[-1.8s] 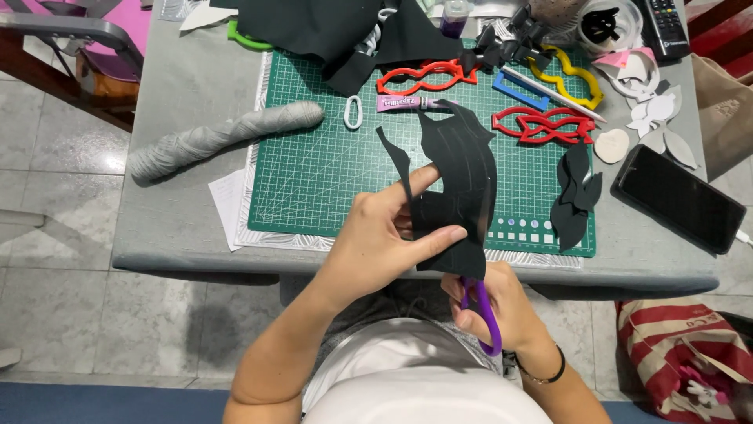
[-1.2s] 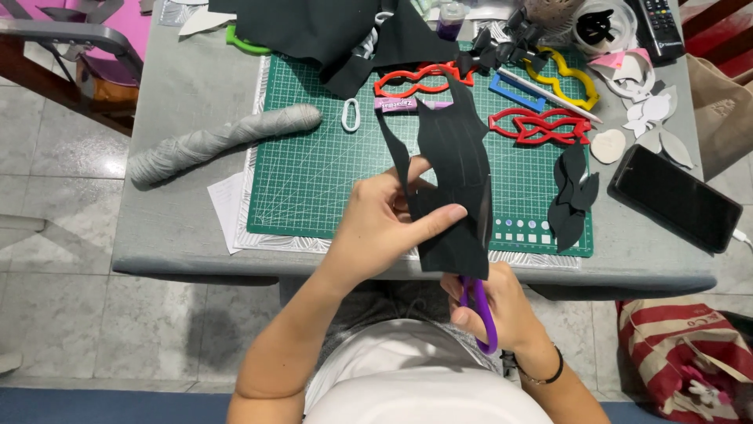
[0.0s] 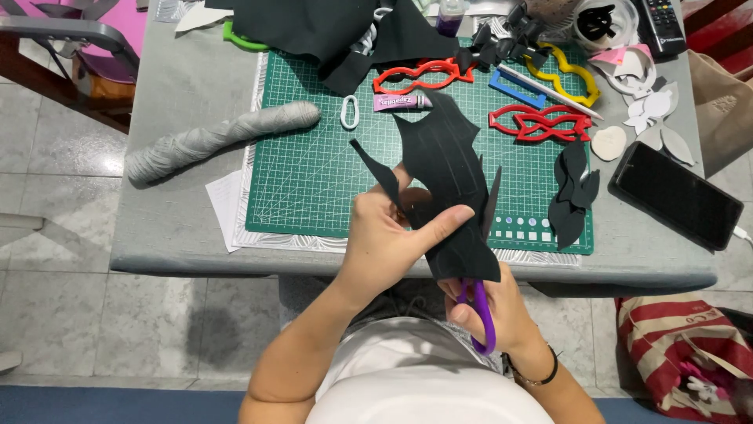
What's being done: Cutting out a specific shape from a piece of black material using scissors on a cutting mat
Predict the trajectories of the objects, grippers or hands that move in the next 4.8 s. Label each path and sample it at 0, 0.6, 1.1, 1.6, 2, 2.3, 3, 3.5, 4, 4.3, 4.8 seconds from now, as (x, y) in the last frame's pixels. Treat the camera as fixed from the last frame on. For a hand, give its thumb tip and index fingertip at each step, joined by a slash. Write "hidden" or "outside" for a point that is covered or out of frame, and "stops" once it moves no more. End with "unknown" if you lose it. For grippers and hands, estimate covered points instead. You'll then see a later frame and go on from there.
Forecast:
purple-handled scissors: (479, 292) (489, 297) (493, 282) (491, 275) (489, 269) (483, 265) (481, 256) (483, 261) (485, 261) (486, 263) (470, 266)
black material sheet: (449, 191) (457, 195) (461, 199) (460, 202) (482, 189) (472, 188) (443, 179) (438, 181) (437, 181) (435, 180) (439, 198)
left hand: (466, 212)/(441, 198) (469, 218)/(455, 179) (473, 231)/(463, 182) (471, 227)/(468, 162) (476, 238)/(469, 202) (458, 198)/(449, 200) (449, 206)/(433, 140) (453, 213)/(437, 138) (454, 215)/(442, 145) (453, 213)/(435, 156) (451, 213)/(441, 220)
right hand: (458, 309)/(462, 305) (464, 312)/(474, 310) (478, 320)/(460, 308) (471, 313)/(493, 306) (466, 299)/(471, 303) (446, 300)/(461, 290) (472, 316)/(479, 284) (471, 317)/(484, 289) (470, 315)/(493, 292) (469, 313)/(493, 293) (460, 314)/(457, 291)

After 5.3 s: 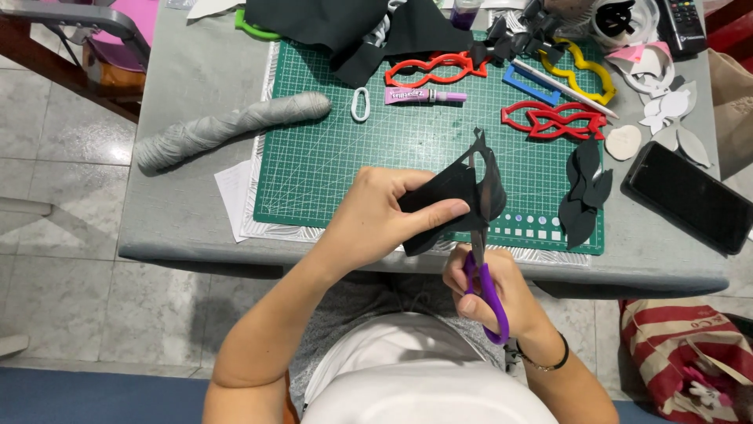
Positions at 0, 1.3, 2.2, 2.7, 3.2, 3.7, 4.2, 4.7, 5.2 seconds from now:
purple-handled scissors: (479, 261) (484, 237) (573, 202) (571, 230) (473, 270) (478, 262) (482, 261) stops
black material sheet: (449, 193) (434, 188) (465, 173) (447, 155) (467, 164) (477, 168) (488, 167) (494, 174) (492, 185)
left hand: (460, 207)/(451, 214) (459, 199)/(453, 184) (453, 212)/(446, 160) (441, 183)/(443, 182) (459, 197)/(451, 204) (458, 200)/(458, 201) (465, 208)/(468, 212) (473, 213)/(477, 216) (465, 211)/(467, 215)
right hand: (457, 302)/(465, 292) (461, 274)/(466, 269) (503, 200)/(536, 224) (509, 232)/(525, 241) (460, 315)/(459, 298) (456, 309)/(454, 281) (456, 308)/(458, 284) (457, 308)/(468, 290) (463, 318)/(462, 282)

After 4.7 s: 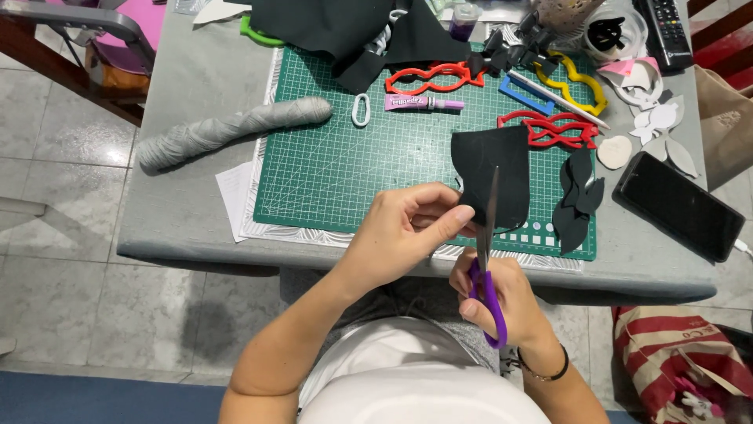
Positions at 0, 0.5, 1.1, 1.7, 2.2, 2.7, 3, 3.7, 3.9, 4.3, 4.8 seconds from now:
black material sheet: (491, 175) (489, 186) (494, 196) (501, 205) (497, 207) (490, 204) (489, 204) (478, 199) (479, 197) (487, 201) (487, 201)
left hand: (471, 212)/(474, 216) (463, 210)/(465, 215) (463, 218)/(468, 221) (467, 227)/(472, 228) (469, 228)/(472, 231) (463, 216)/(466, 213) (466, 221)/(468, 222) (461, 215)/(461, 221) (463, 216)/(463, 214) (469, 204)/(471, 198) (473, 210)/(475, 203)
right hand: (454, 307)/(465, 290) (460, 315)/(459, 282) (465, 320)/(477, 299) (471, 317)/(492, 304) (472, 320)/(497, 309) (467, 314)/(486, 303) (457, 323)/(463, 297) (445, 299)/(461, 295) (443, 297)/(460, 294) (452, 302)/(452, 290) (455, 301)/(451, 288)

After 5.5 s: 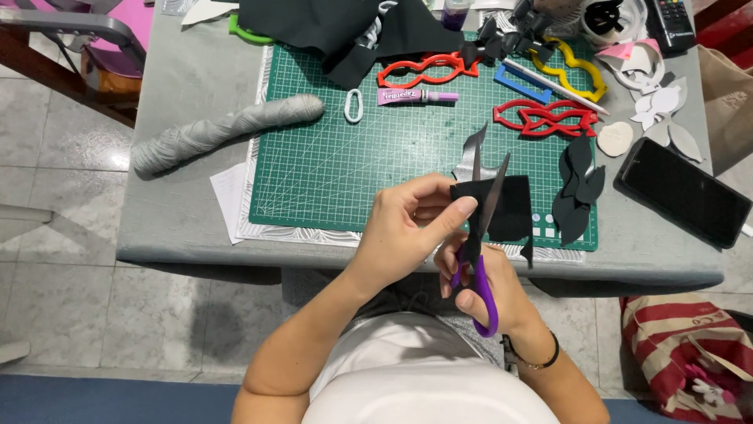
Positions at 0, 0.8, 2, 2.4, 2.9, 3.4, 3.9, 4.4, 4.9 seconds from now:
purple-handled scissors: (474, 259) (484, 265) (466, 239) (497, 204) (508, 205) (507, 224) (466, 267) (469, 266) (474, 269)
black material sheet: (494, 206) (485, 205) (473, 206) (458, 190) stops
small black bow-shaped cutout: hidden hidden (436, 228) (436, 219) (434, 212) (428, 207) (430, 204) (435, 210) (436, 209)
left hand: (471, 204)/(474, 202) (467, 208)/(471, 206) (436, 209)/(440, 205) (440, 226)/(445, 216) (436, 242)/(441, 213) (448, 217)/(443, 206) (453, 220)/(447, 221) (456, 225)/(441, 237) (458, 225)/(453, 224)
right hand: (453, 308)/(449, 278) (457, 299)/(479, 296) (444, 272)/(463, 278) (456, 225)/(460, 215) (466, 221)/(468, 222) (469, 235)/(466, 244) (453, 312)/(454, 294) (452, 308)/(459, 294) (455, 306)/(465, 295)

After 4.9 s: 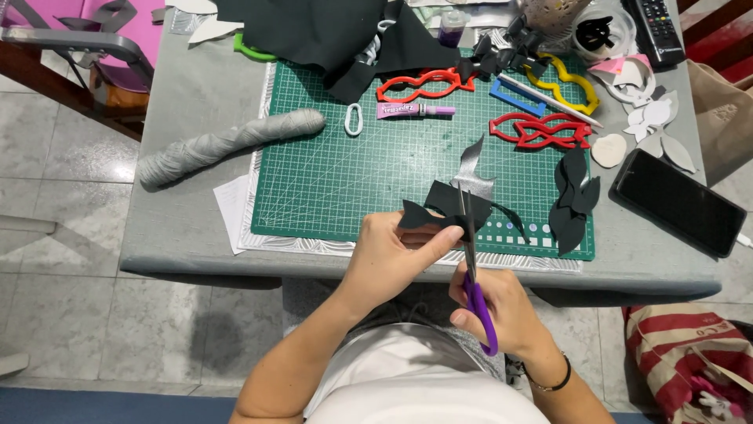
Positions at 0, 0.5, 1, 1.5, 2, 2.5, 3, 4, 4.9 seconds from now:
purple-handled scissors: (472, 278) (472, 278) (464, 280) (463, 278) (459, 272) (543, 340) (608, 359) (556, 267) (499, 264)
black material sheet: (455, 201) (455, 201) (455, 201) (455, 201) (455, 201) (455, 201) (455, 201) (526, 200) (468, 167)
small black bow-shaped cutout: (434, 219) (434, 222) (442, 238) (441, 238) (440, 234) (493, 251) (600, 189) (589, 197) (589, 197)
left hand: (455, 235)/(451, 234) (461, 220)/(457, 228) (459, 235)/(455, 238) (459, 233)/(456, 235) (455, 228)/(448, 236) (508, 249)/(495, 254) (606, 193)/(591, 197) (509, 205)/(509, 200) (476, 198)/(447, 209)
right hand: (453, 314)/(464, 305) (457, 315)/(465, 308) (447, 320)/(446, 304) (440, 309)/(448, 305) (433, 294)/(447, 303) (518, 370)/(507, 354) (566, 377)/(552, 361) (510, 268)/(516, 274) (473, 306)/(472, 287)

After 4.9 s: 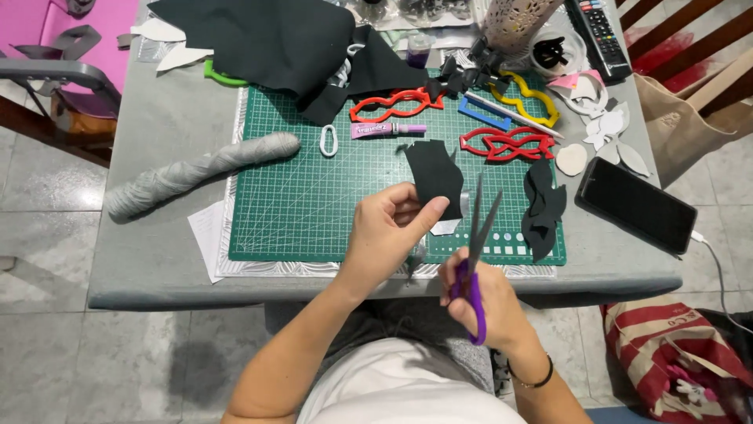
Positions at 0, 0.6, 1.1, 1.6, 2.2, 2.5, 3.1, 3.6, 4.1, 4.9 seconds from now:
purple-handled scissors: (471, 269) (453, 266) (457, 270) (461, 276) (464, 275) (466, 279) (467, 282) (466, 281) (468, 281) (454, 285)
black material sheet: (435, 177) (438, 182) (445, 187) (446, 188) (455, 197) (457, 199) (461, 208) (462, 219) (461, 220) (451, 228)
left hand: (444, 206)/(418, 218) (445, 210)/(402, 233) (447, 217)/(441, 204) (444, 222)/(430, 162) (448, 231)/(435, 163) (447, 231)/(438, 160) (448, 243)/(448, 164) (446, 252)/(451, 169) (445, 252)/(454, 171) (445, 238)/(436, 193)
right hand: (447, 312)/(447, 293) (437, 301)/(435, 292) (439, 305)/(442, 296) (444, 314)/(453, 307) (449, 315)/(455, 302) (449, 319)/(460, 310) (452, 323)/(466, 311) (462, 328)/(463, 309) (452, 325)/(466, 313) (442, 321)/(440, 308)

